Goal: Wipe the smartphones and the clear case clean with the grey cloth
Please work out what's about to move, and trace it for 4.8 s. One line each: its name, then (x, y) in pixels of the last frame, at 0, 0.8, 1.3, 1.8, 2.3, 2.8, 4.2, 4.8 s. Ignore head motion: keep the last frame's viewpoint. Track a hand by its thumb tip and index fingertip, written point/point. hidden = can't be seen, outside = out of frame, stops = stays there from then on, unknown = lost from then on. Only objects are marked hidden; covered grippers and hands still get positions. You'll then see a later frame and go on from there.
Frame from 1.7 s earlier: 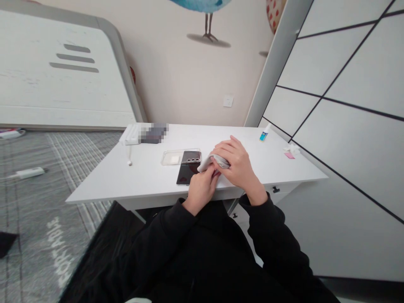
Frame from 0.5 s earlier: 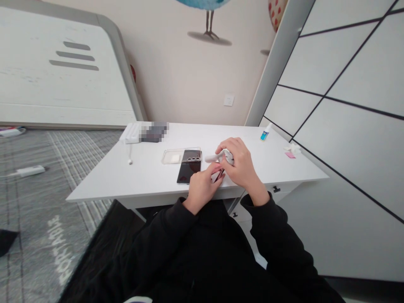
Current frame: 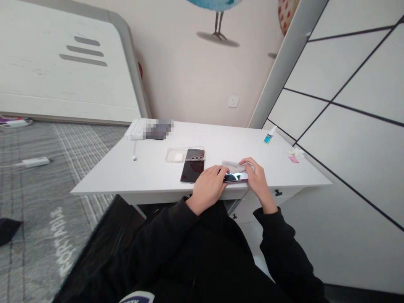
grey cloth: (234, 167) (232, 167) (238, 167) (230, 173) (229, 174) (238, 165) (241, 163) (247, 166)
left hand: (226, 181)/(227, 174) (227, 184)/(228, 164) (231, 185)/(227, 158) stops
right hand: (238, 163)/(238, 163) (229, 179)/(232, 164) (237, 182)/(235, 169) (226, 193)/(224, 178) (210, 197)/(211, 180) (225, 178)/(225, 165) (228, 175)/(229, 164) (239, 179)/(237, 168)

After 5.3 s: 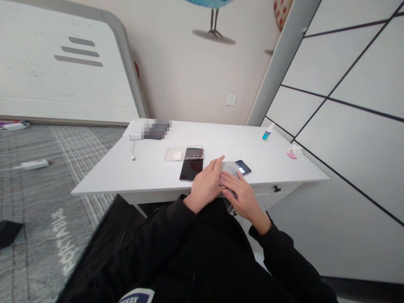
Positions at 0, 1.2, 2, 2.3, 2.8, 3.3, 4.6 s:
grey cloth: (229, 169) (247, 162) (231, 145) (223, 145) (246, 146) (265, 151) (237, 157)
lilac smartphone: (239, 169) (232, 172) (218, 160) (225, 152) (225, 160) (245, 152) (247, 160)
clear phone case: (184, 154) (184, 154) (184, 154) (184, 154) (184, 154) (184, 154) (222, 167)
left hand: (222, 180)/(224, 158) (231, 181)/(228, 171) (218, 165)/(218, 160) (215, 160)/(213, 157) (218, 163)/(217, 160) (217, 166)/(218, 156) (220, 184)/(222, 184)
right hand: (222, 191)/(216, 181) (242, 173)/(241, 162) (217, 172)/(220, 151) (212, 176)/(221, 151) (232, 161)/(249, 143) (258, 148)/(260, 142) (239, 161)/(234, 149)

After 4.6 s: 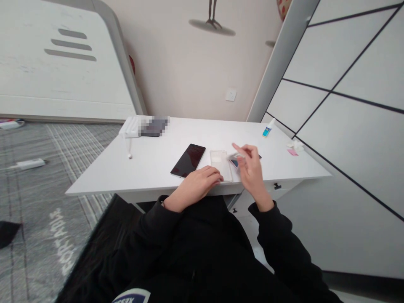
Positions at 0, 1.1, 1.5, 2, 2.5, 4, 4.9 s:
grey cloth: (236, 156) (217, 166) (214, 169) (210, 166) (213, 159) (213, 160) (209, 166)
clear phone case: (221, 166) (215, 161) (216, 163) (215, 163) (210, 169) (209, 170) (215, 162)
left hand: (219, 183)/(222, 183) (216, 182)/(211, 180) (214, 179)/(207, 173) (208, 176)/(203, 160) (211, 176)/(203, 158) stops
right hand: (239, 159)/(233, 147) (216, 175)/(215, 163) (211, 179)/(208, 168) (204, 173)/(203, 164) (206, 170)/(207, 159) (205, 169)/(206, 160) (207, 169)/(204, 165)

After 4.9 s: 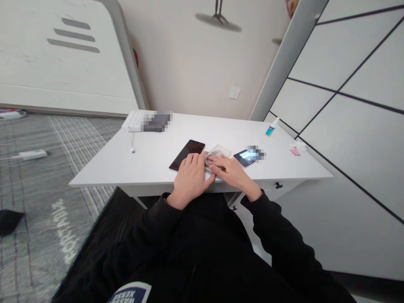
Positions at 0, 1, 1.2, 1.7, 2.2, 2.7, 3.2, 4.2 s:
grey cloth: (212, 162) (214, 160) (217, 154) (214, 154) (211, 165) (211, 149) (211, 145) (199, 142)
clear phone case: (218, 157) (217, 156) (213, 165) (212, 164) (216, 154) (210, 163) (213, 154) (191, 145)
left hand: (213, 171)/(207, 153) (214, 171)/(207, 153) (215, 171)/(207, 152) (214, 171)/(207, 152) (207, 170)/(206, 153) (215, 170)/(206, 152) (212, 161)/(201, 147) (184, 146)/(169, 135)
right hand: (209, 165)/(206, 160) (210, 171)/(205, 167) (215, 159)/(211, 157) (211, 164)/(209, 158) (206, 174)/(202, 162) (220, 149)/(213, 144) (259, 146)/(261, 142) unknown

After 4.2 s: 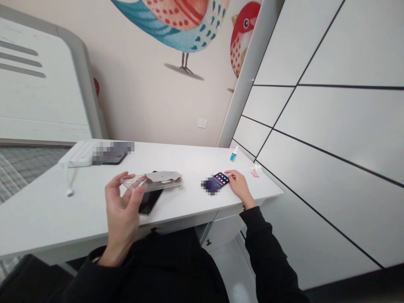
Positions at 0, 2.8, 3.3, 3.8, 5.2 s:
lilac smartphone: hidden (211, 184) (208, 184) (202, 202) (197, 201)
clear phone case: (153, 183) hidden (173, 200) (178, 209) (175, 205)

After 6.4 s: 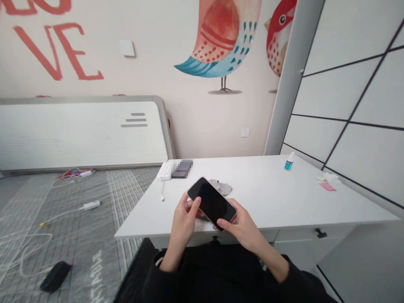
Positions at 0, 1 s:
grey cloth: (220, 187) (249, 185)
lilac smartphone: (211, 203) (197, 198)
clear phone case: (208, 209) (197, 200)
left hand: (202, 197)/(199, 195) (201, 186)/(197, 183)
right hand: (217, 219)/(218, 205) (238, 198)/(237, 188)

